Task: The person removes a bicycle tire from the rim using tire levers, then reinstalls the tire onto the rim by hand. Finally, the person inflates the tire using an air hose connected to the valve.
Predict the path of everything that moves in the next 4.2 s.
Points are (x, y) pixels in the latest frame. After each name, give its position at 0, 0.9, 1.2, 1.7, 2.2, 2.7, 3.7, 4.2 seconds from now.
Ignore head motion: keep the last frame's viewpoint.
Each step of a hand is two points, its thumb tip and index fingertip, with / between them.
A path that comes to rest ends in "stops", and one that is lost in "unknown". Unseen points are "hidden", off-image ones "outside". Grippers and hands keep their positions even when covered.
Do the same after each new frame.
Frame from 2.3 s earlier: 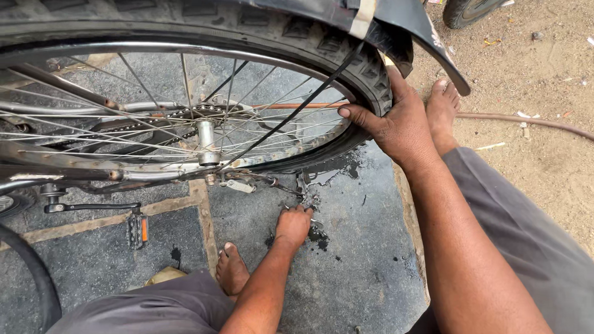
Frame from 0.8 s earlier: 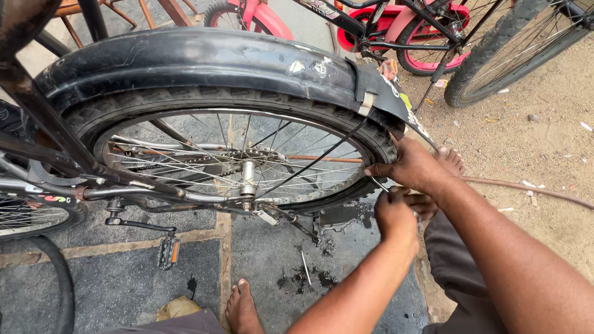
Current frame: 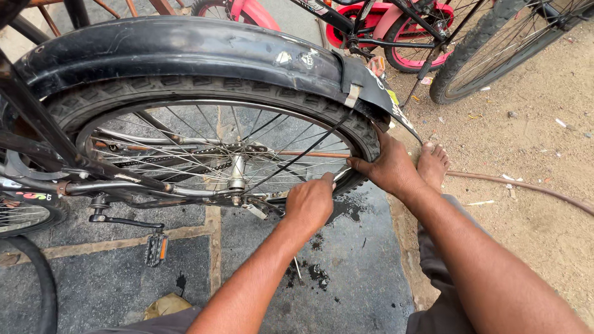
silver tire lever with flat spoon end: (338, 176) (361, 230) (321, 191) (356, 189) (353, 216) (326, 179) (354, 187) (365, 187)
spoked bicycle wheel with knobby black tire: (227, 147) (215, 154) (221, 148) (224, 152) (223, 148) (226, 149) (221, 148) (219, 155)
left hand: (329, 186)/(325, 185) (360, 238)/(355, 241) (319, 200)/(314, 201) (363, 191)/(370, 198) (347, 225)/(345, 227) (320, 191)/(314, 191) (362, 188)/(367, 194) (385, 180)/(392, 181)
right hand: (350, 163)/(366, 127) (340, 164)/(357, 127) (351, 176)/(359, 148) (358, 173)/(359, 152) (355, 168)/(355, 136) (352, 172)/(363, 133) (354, 171)/(351, 138) (361, 169)/(355, 131)

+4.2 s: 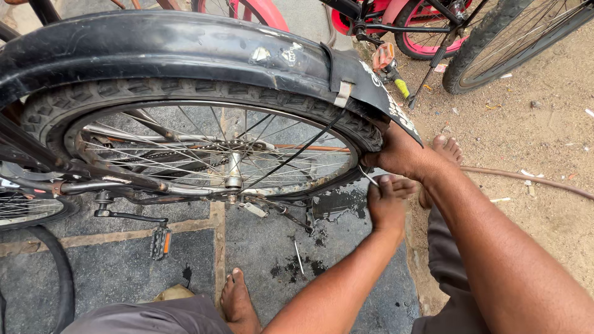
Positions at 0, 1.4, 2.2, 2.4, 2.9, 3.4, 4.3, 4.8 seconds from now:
silver tire lever with flat spoon end: (370, 179) (345, 174) (371, 177) (373, 165) (356, 246) (322, 179) (344, 188) (342, 201)
left hand: (392, 173)/(400, 174) (337, 188)/(336, 187) (386, 169)/(391, 170) (398, 162)/(405, 156) (348, 247)/(338, 252) (310, 193)/(312, 188) (348, 193)/(349, 199) (379, 168)/(390, 164)
right hand: (365, 161)/(360, 121) (359, 167)/(360, 142) (363, 162)/(356, 119) (364, 154)/(359, 119) (362, 153)/(360, 122) (338, 163)/(368, 141) (346, 166)/(346, 148) (347, 170)/(352, 153)

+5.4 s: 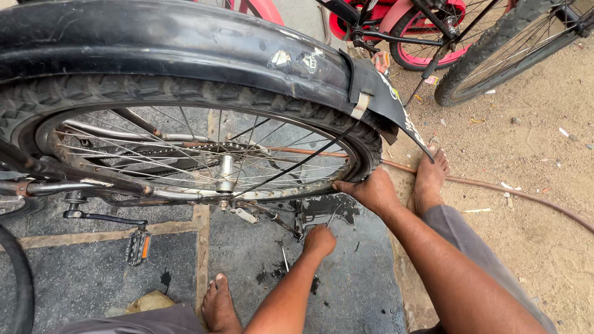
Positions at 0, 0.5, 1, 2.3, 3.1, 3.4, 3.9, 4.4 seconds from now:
silver tire lever with flat spoon end: (329, 221) (316, 206) hidden (360, 198) (349, 251) (340, 308) stops
spoked bicycle wheel with knobby black tire: (204, 147) (209, 145) (206, 145) (207, 143) (208, 148) (203, 141) (217, 141) (216, 146)
left hand: (330, 228)/(327, 229) (304, 213)/(304, 210) (306, 188)/(309, 186) (366, 194)/(374, 203) (338, 260)/(337, 261) (347, 208)/(337, 184) (366, 149)/(353, 142) (374, 144)/(360, 143)
right hand: (336, 187)/(350, 161) (356, 183)/(365, 156) (354, 183)/(358, 159) (359, 174)/(362, 150) (357, 168)/(362, 132) (364, 161)/(372, 133) (393, 127)/(379, 122) (382, 121)/(373, 119)

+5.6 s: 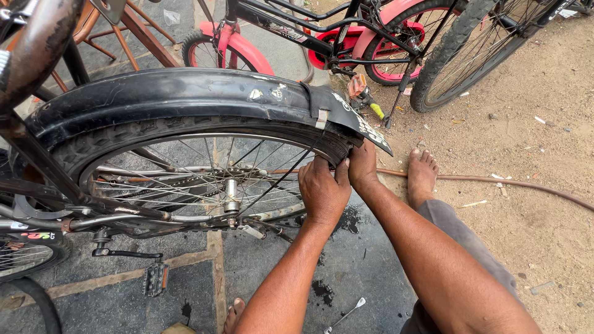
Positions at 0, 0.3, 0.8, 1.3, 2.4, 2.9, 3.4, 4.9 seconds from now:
silver tire lever with flat spoon end: (345, 316) (345, 316) (345, 316) (345, 316) (345, 316) (345, 316) (345, 316) (322, 212)
spoked bicycle wheel with knobby black tire: (213, 176) (214, 179) (210, 175) (210, 174) (209, 175) (210, 173) (211, 172) (197, 165)
left hand: (346, 162)/(333, 162) (348, 160)/(336, 161) (326, 189)/(315, 169) (326, 168)/(321, 160) (325, 175)/(322, 168) (323, 171)/(320, 164) (325, 175)/(318, 165) (329, 232)/(327, 226)
right hand: (353, 138)/(345, 139) (353, 141)/(344, 144) (346, 176)/(342, 140) (336, 172)/(344, 141) (338, 178)/(344, 153) (339, 180)/(347, 155) (340, 180)/(346, 155) (351, 167)/(334, 156)

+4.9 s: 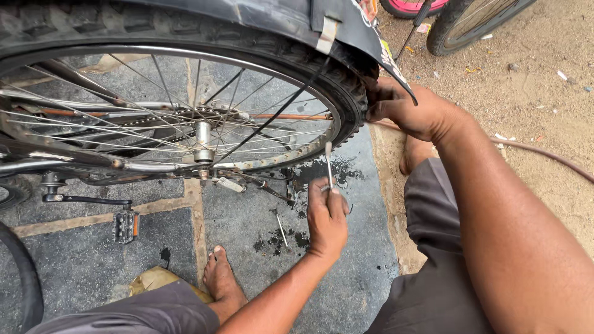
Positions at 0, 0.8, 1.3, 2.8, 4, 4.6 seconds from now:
silver tire lever with flat spoon end: (329, 170) (340, 130) (340, 150) (366, 263) stops
spoked bicycle wheel with knobby black tire: (181, 102) (191, 118) (190, 116) (192, 116) (202, 111) (206, 117)
left hand: (335, 192)/(333, 185) (350, 144)/(346, 122) (346, 171)/(345, 155) (335, 132)/(332, 109) (354, 131)/(346, 114) (353, 137)/(346, 122)
right hand: (372, 119)/(351, 103) (339, 101)/(331, 102) (365, 80)/(358, 79) (366, 139)/(368, 107) (447, 34)/(418, 40) (413, 45)/(387, 68)

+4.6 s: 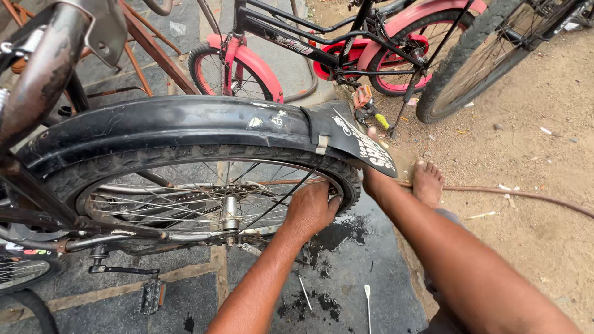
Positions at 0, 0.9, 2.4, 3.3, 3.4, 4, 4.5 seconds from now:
spoked bicycle wheel with knobby black tire: (213, 195) (209, 198) (200, 183) (202, 183) (202, 182) (204, 185) (208, 177)
left hand: (337, 201)/(330, 190) (325, 198)/(325, 181) (324, 191)/(318, 175) (325, 193)/(321, 190) (325, 190)/(322, 185) (332, 238)/(326, 224) (279, 315)/(274, 314)
right hand: (375, 126)/(359, 144) (346, 197)/(352, 180) (343, 198)/(341, 173) (344, 200)/(341, 171) (343, 200)/(341, 173) (341, 202)/(339, 173) (341, 202)/(345, 182)

